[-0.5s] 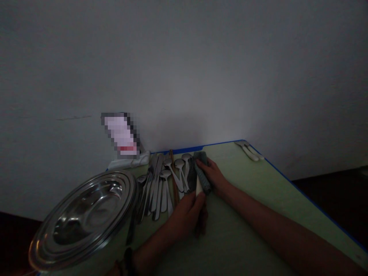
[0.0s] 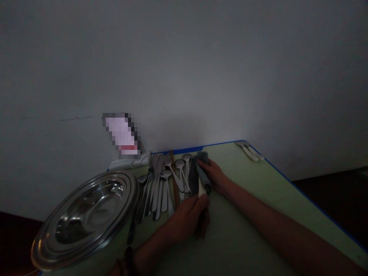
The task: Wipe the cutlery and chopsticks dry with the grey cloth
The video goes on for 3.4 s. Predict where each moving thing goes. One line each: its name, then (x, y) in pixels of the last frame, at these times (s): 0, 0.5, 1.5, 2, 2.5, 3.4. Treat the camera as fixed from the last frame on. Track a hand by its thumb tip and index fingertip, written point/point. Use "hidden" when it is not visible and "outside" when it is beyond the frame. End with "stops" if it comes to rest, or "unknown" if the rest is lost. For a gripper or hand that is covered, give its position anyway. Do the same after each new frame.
grey cloth: (200, 171) (207, 170) (203, 164) (201, 161) (195, 168) (207, 168)
small white-handled fork: (201, 187) (206, 186) (201, 176) (197, 174) (199, 181) (201, 178)
left hand: (207, 194)/(206, 224) (211, 199)/(209, 228) (203, 189)/(208, 200) (200, 186)/(204, 196) (203, 187)/(207, 201) (200, 186)/(206, 201)
right hand: (197, 160)/(195, 161) (206, 151)/(200, 164) unknown

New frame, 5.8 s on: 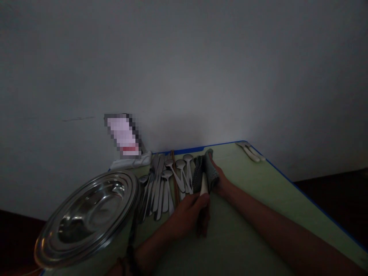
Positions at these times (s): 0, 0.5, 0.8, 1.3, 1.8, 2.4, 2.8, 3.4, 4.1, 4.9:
grey cloth: (206, 171) (199, 177) (205, 174) (203, 193) (218, 208) (226, 221) (230, 214) (242, 210) (233, 204) (219, 207)
small white-handled fork: (204, 184) (195, 177) (200, 172) (189, 183) (195, 204) (203, 202) (208, 201) (212, 194) (215, 193) hidden
left hand: (210, 194)/(209, 213) (202, 187)/(207, 201) (204, 188)/(210, 207) (185, 177)/(182, 171) (192, 190)/(198, 188) (202, 201)/(207, 201) (201, 198)/(205, 198) (192, 191)/(197, 189) (197, 195)/(204, 188) (208, 208)/(208, 216)
right hand: (207, 154)/(197, 163) (194, 167)/(192, 173) (198, 160)/(198, 170) (190, 179)/(191, 184) (204, 205)/(207, 206) (214, 216)/(213, 217) (215, 209)/(218, 211) (227, 200)/(226, 201) (226, 204)/(218, 193) (221, 211)/(211, 203)

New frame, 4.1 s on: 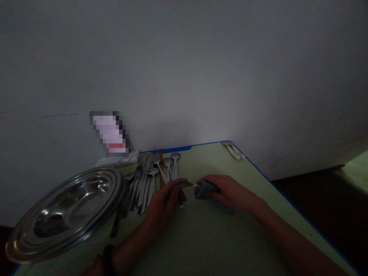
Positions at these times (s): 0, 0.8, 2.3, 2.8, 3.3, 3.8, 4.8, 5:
grey cloth: (210, 195) (198, 199) (199, 188) (192, 201) (195, 197) (201, 203) (227, 202) (229, 194)
small white-handled fork: (194, 186) hidden (183, 186) (184, 188) (185, 189) (187, 191) (197, 188) (186, 175)
left hand: (177, 187)/(185, 182) (187, 199)/(188, 208) (178, 185)/(178, 197) (185, 204)/(189, 205) (182, 190)/(184, 201) (179, 191)/(182, 203) (176, 183)/(181, 193) (161, 177)/(170, 188)
right hand: (204, 195)/(198, 187) (200, 202)/(192, 195) (205, 197)/(197, 180) (194, 213)/(189, 194) (201, 203)/(189, 184) (196, 203)/(200, 201) (214, 192)/(214, 195) (216, 181)/(218, 188)

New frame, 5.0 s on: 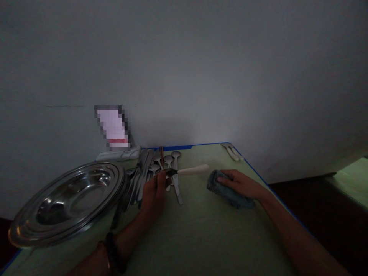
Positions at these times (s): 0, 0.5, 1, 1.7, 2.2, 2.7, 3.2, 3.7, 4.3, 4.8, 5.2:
grey cloth: (228, 192) (208, 206) stops
small white-handled fork: (189, 171) (208, 181) (224, 143) (221, 145) (223, 146) (225, 148) (226, 152) stops
left hand: (164, 172)/(171, 183) (187, 186)/(191, 187) (192, 190)/(194, 181) (190, 190)/(191, 185) (190, 191)/(192, 184) (190, 191)/(192, 185) (178, 181)/(174, 169) (178, 188)/(172, 173) (178, 190)/(179, 176) (179, 190)/(175, 177) (179, 191)/(182, 179)
right hand: (216, 179)/(217, 186) (212, 179)/(201, 180) (229, 152)/(226, 146) (223, 151)/(219, 146) (225, 152)/(222, 149) (223, 152)/(231, 142) (192, 188)/(195, 182) (197, 176)/(196, 178) stops

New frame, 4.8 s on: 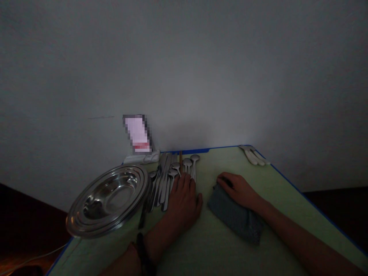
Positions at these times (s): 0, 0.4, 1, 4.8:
brown wooden chopstick: (181, 161) (181, 161) (181, 161) (186, 182)
left hand: (201, 194)/(196, 180) (201, 195)/(203, 183) (202, 196)/(200, 181) (187, 150)/(185, 147)
right hand: (218, 180)/(217, 183) (218, 180)/(217, 184) (219, 181)/(217, 184) (203, 178)/(198, 163)

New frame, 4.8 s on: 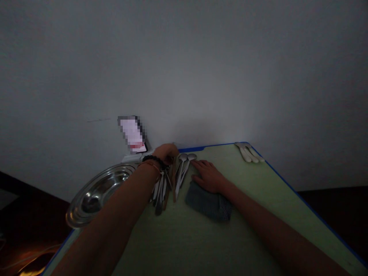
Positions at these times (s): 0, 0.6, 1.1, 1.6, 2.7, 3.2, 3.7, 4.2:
grey cloth: (208, 202) (204, 203) (198, 181) (201, 172) (201, 176) (195, 179) (190, 181) (187, 165)
brown wooden chopstick: (174, 181) (176, 179) (172, 204) (175, 198) (197, 187) (201, 192) (193, 181) (190, 184)
left hand: (180, 150)/(178, 147) (186, 163)/(184, 160) (177, 175)/(184, 175) (181, 180)/(187, 183) (197, 194)/(199, 207) (203, 207)/(198, 217) (191, 196)/(194, 202) (192, 190)/(193, 199)
right hand: (192, 177)/(190, 162) (196, 168)/(196, 168) (204, 177)/(206, 179) (218, 163)/(213, 165) (209, 165)/(206, 165) unknown

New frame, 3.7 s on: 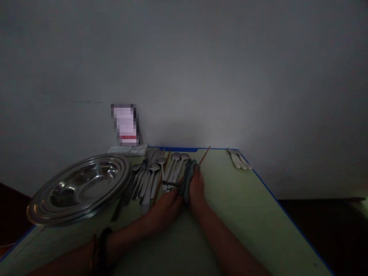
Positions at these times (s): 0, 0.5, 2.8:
grey cloth: (187, 180) (185, 164) hidden
brown wooden chopstick: (186, 181) (183, 184) (187, 190)
left hand: (183, 196)/(185, 203) (184, 190)/(184, 200) (190, 205)/(190, 207)
right hand: (192, 165)/(183, 168) (191, 153)/(184, 156) unknown

